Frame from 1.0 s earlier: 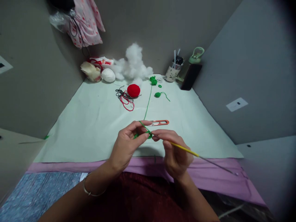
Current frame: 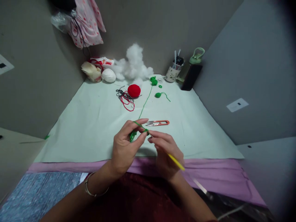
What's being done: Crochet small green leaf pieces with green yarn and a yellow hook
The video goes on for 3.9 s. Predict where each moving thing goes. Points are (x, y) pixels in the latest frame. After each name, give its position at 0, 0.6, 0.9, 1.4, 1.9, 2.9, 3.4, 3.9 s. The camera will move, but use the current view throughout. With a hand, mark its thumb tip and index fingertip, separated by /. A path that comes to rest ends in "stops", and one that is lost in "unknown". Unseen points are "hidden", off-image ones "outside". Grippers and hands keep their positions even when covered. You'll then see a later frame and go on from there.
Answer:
yellow crochet hook: (176, 162) (183, 151) (182, 136) (179, 140) (177, 128) hidden hidden (200, 128)
green crochet leaf piece: (146, 131) (147, 133) (147, 133) (152, 137) (148, 138) (259, 140) (223, 140) (172, 140)
small green yarn ball: (154, 81) (154, 81) (154, 81) (154, 81) (154, 81) (153, 80) (143, 91) (143, 91)
left hand: (145, 133)/(150, 120) (150, 132)/(152, 121) (147, 132)/(148, 120) (153, 134)/(155, 123) (153, 139)/(157, 127) (81, 88)/(84, 94) (88, 91)/(78, 104) (136, 98)/(136, 126)
right hand: (155, 143)/(150, 140) (161, 139)/(156, 135) (168, 133)/(162, 133) (161, 135)/(155, 134) (170, 126)/(163, 130) (249, 134)/(238, 129) outside (185, 125)/(176, 128)

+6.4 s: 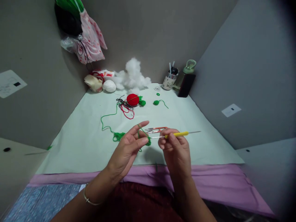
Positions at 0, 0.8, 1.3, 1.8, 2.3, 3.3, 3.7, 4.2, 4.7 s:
yellow crochet hook: (179, 134) (174, 147) (168, 148) (169, 143) (170, 147) (170, 146) (163, 143) stops
green crochet leaf piece: (148, 141) (152, 141) (152, 141) (154, 139) (153, 139) (152, 142) (147, 140) (147, 138) (148, 134)
left hand: (151, 138)/(148, 122) (153, 141)/(151, 127) (154, 143)/(152, 129) (155, 143)/(153, 130) (145, 138)/(152, 138) (147, 141)/(143, 150) (141, 135)/(138, 142) (149, 138)/(144, 136) (146, 138)/(145, 136)
right hand: (170, 133)/(165, 134) (153, 142)/(152, 139) (152, 143)/(155, 141) (155, 139)/(157, 137) (150, 143)/(157, 142) (149, 147)/(156, 143) (145, 143)/(150, 136) (149, 138)/(152, 135) (148, 138)/(151, 135)

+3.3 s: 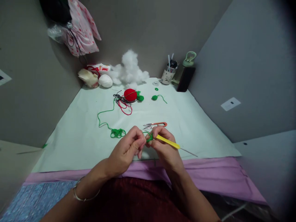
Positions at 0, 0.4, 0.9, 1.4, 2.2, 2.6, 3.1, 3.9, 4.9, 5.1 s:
yellow crochet hook: (168, 142) (160, 138) (162, 136) (162, 137) (164, 143) (158, 145) (156, 150) (158, 151) (164, 147) (155, 128)
green crochet leaf piece: (149, 138) (145, 135) (145, 133) (146, 130) (147, 138) (143, 135) (140, 138) (141, 141) (146, 142) (144, 136)
left hand: (144, 137)/(140, 146) (138, 131)/(135, 138) (146, 134)/(141, 132) (143, 134)/(143, 132) (140, 139)/(136, 152) (138, 134)/(136, 142) (139, 135)/(138, 144) (138, 134)/(135, 143) (142, 140)/(138, 147) (145, 121)/(140, 121)
right hand: (147, 143)/(153, 139) (143, 139)/(148, 132) (146, 134)/(149, 131) (145, 133)/(149, 131) (146, 143)/(149, 138) (142, 142)/(146, 139) (140, 143)/(145, 143) (141, 146)/(147, 143) (146, 144)/(151, 142) (151, 120)/(149, 121)

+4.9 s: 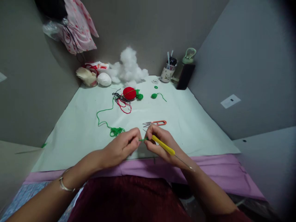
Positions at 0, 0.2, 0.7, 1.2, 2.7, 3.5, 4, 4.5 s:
yellow crochet hook: (163, 146) (154, 126) (141, 125) (130, 117) (132, 113) (129, 112) (130, 114) (131, 116)
green crochet leaf piece: (145, 140) (143, 134) (139, 122) (136, 112) (137, 113) stops
left hand: (141, 139)/(137, 146) (143, 119)/(139, 119) (145, 121)/(141, 118) (138, 110)/(134, 114) (140, 114)/(135, 116) (139, 114)/(131, 115) (139, 114)/(131, 109) (139, 117)/(128, 114)
right hand: (146, 142)/(150, 140) (150, 118)/(147, 119) (144, 116)/(141, 114) (145, 111)/(142, 104) (138, 115)/(139, 114) (140, 116)/(140, 117) (141, 110)/(144, 115) (141, 111)/(145, 116)

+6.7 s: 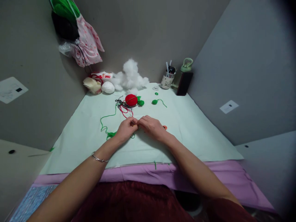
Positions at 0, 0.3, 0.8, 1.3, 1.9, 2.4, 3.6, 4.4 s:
left hand: (138, 127)/(138, 126) (139, 125)/(139, 125) (139, 123)/(140, 125) (139, 124)/(141, 125) (140, 122)/(138, 123) stops
right hand: (141, 124)/(138, 127) (141, 123)/(140, 125) (140, 122)/(141, 125) (140, 122)/(142, 123) (139, 121)/(143, 120) (141, 119)/(148, 120) (142, 122)/(139, 124) (140, 121)/(140, 122)

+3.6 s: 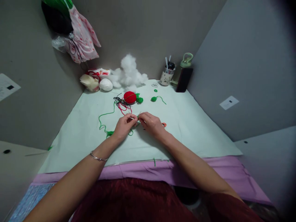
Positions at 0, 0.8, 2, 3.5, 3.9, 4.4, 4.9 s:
green crochet leaf piece: (138, 120) (139, 118) (138, 122) (135, 126) (131, 120) (131, 118) (133, 119)
orange thread snips: (164, 125) (164, 125) (164, 125) (164, 125) (164, 125) (149, 119) (142, 117)
left hand: (140, 119)/(137, 120) (140, 118)/(137, 120) (141, 119)/(134, 118) (139, 123)/(134, 123) (135, 118)/(130, 118) (133, 116)/(130, 116) (136, 117)/(132, 117)
right hand: (141, 119)/(138, 122) (139, 119)/(139, 119) (138, 120)/(139, 120) (141, 124)/(141, 124) (145, 119)/(146, 118) (150, 119)/(150, 122) (140, 119)/(142, 122)

